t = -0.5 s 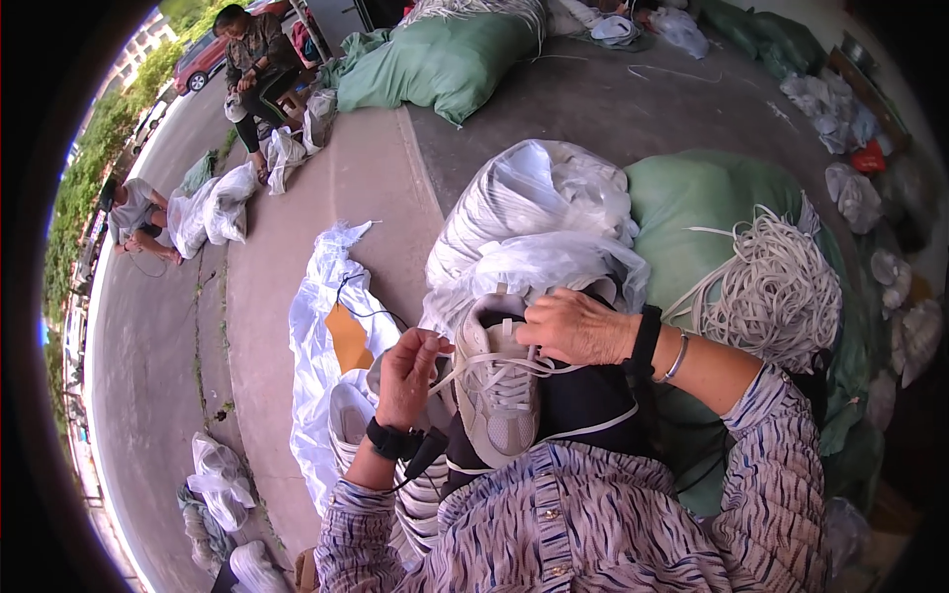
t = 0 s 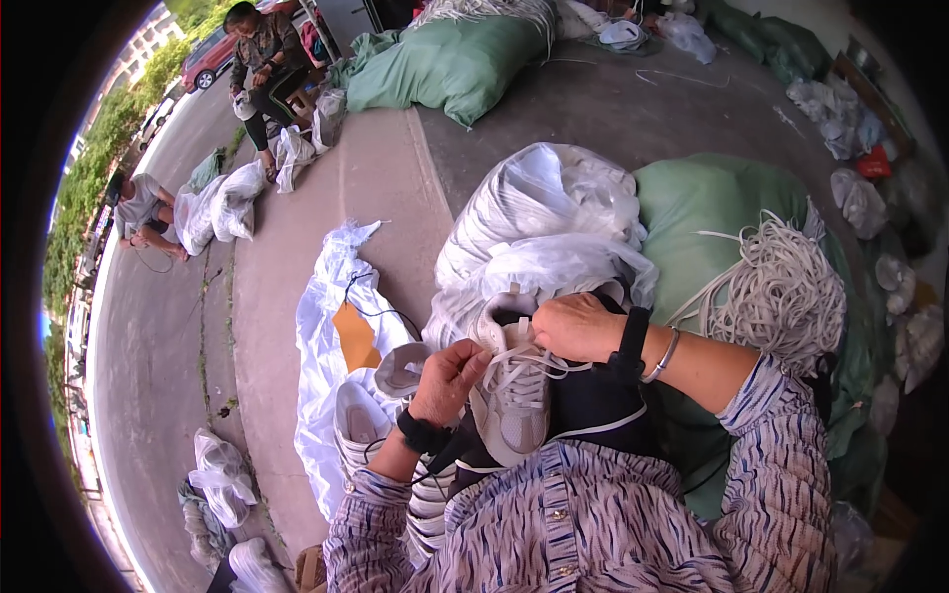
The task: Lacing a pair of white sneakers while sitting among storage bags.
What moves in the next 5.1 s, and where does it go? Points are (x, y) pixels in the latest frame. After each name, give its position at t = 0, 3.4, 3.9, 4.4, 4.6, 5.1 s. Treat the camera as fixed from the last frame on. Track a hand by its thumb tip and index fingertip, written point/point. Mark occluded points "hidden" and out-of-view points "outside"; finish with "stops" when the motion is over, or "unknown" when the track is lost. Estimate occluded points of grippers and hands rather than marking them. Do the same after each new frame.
white sneaker with laces: (513, 385) (510, 381) (510, 381) (510, 381) (508, 392) (502, 417)
white sneaker with laces: (402, 374) (402, 374) (427, 382) (455, 284) (502, 329) (493, 379)
right hand: (543, 339)/(550, 340) (578, 355)/(564, 339) (575, 365)/(564, 351) (571, 327)/(564, 317) (564, 296)/(559, 276) (494, 308)/(491, 259)

